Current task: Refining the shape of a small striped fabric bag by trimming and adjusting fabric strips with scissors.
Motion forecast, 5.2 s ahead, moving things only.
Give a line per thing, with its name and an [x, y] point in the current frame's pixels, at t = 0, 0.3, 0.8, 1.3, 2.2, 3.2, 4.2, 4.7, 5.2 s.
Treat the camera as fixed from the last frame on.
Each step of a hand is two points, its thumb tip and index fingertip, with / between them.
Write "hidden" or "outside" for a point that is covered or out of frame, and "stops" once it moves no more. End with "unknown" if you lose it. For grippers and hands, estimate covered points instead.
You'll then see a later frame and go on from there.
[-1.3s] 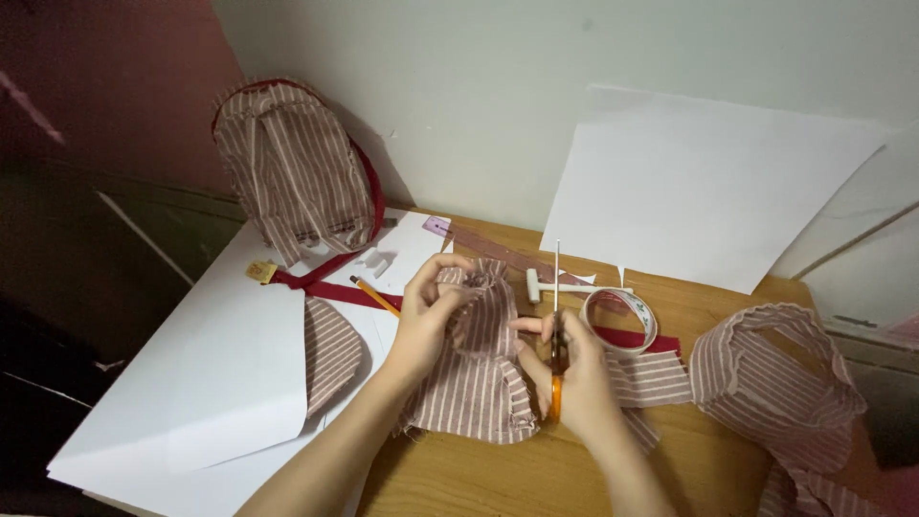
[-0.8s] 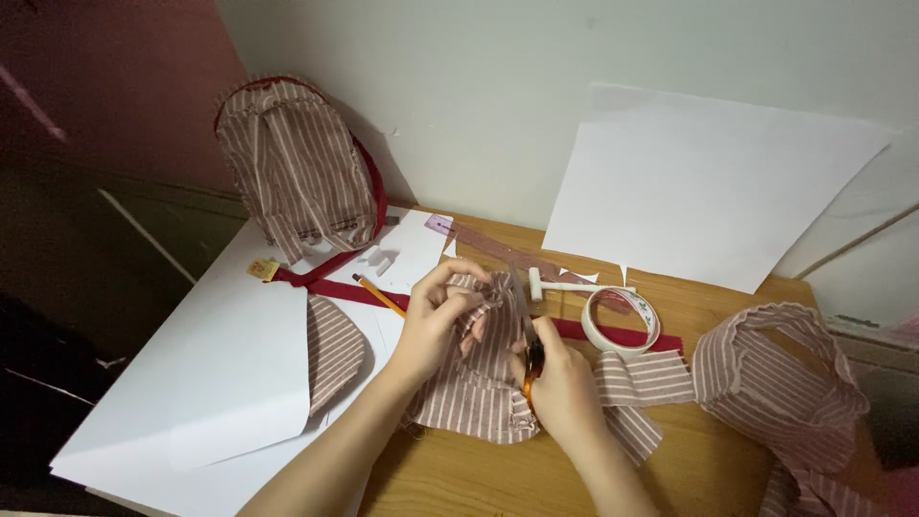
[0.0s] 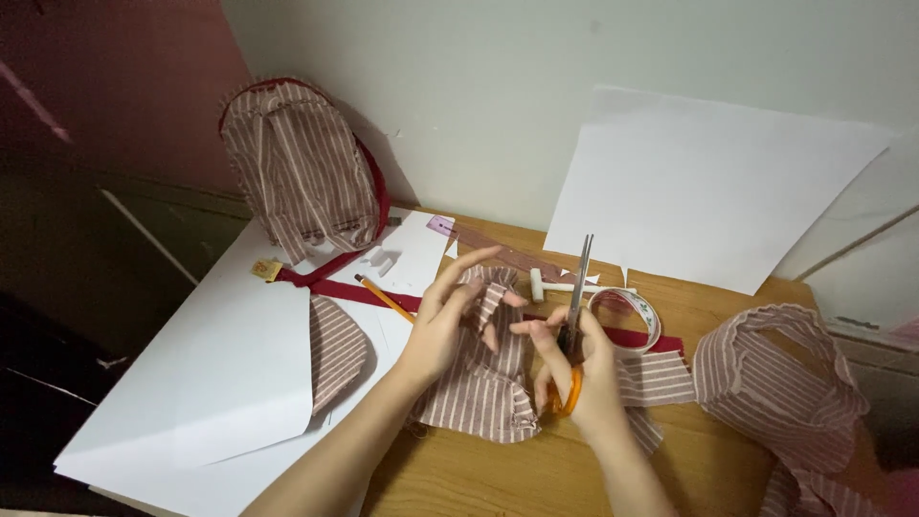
orange-handled scissors: [572, 330] [572, 330] [562, 333] [542, 345] [566, 334] [568, 333] [591, 324] [597, 322] [598, 321]
left hand: [480, 282]/[499, 250] [503, 305]/[519, 254] [505, 307]/[517, 250] [478, 277]/[474, 220] [491, 281]/[483, 237] [516, 332]/[519, 327] [517, 341]/[521, 334] [504, 343]/[507, 336] [499, 348]/[499, 341]
right hand: [533, 328]/[539, 336] [524, 334]/[541, 334] [508, 344]/[534, 336] [497, 358]/[507, 340] [520, 339]/[541, 342] [523, 341]/[554, 343] [549, 322]/[574, 327] [557, 316]/[586, 320] [557, 316]/[585, 321]

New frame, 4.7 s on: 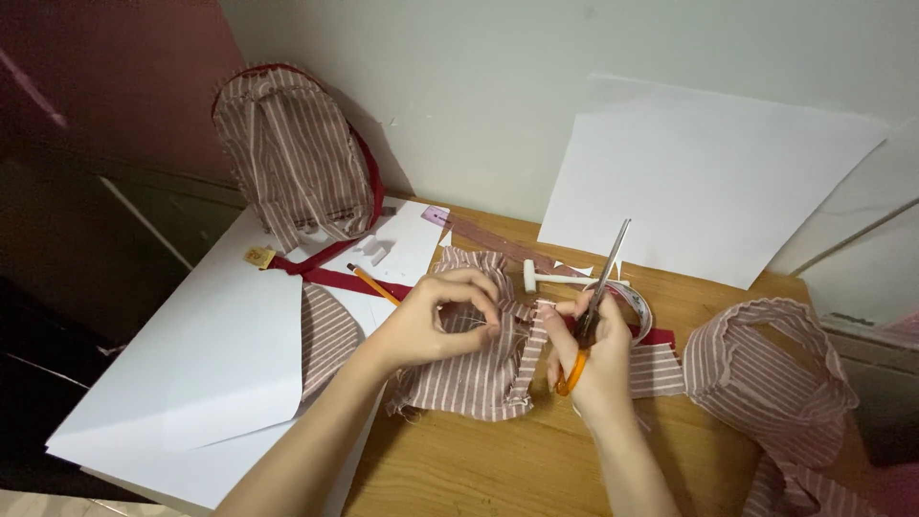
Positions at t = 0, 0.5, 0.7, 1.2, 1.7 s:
left hand: [495, 334]/[497, 327] [489, 339]/[489, 332] [490, 335]/[491, 328] [492, 358]/[494, 350] [498, 301]/[499, 288]

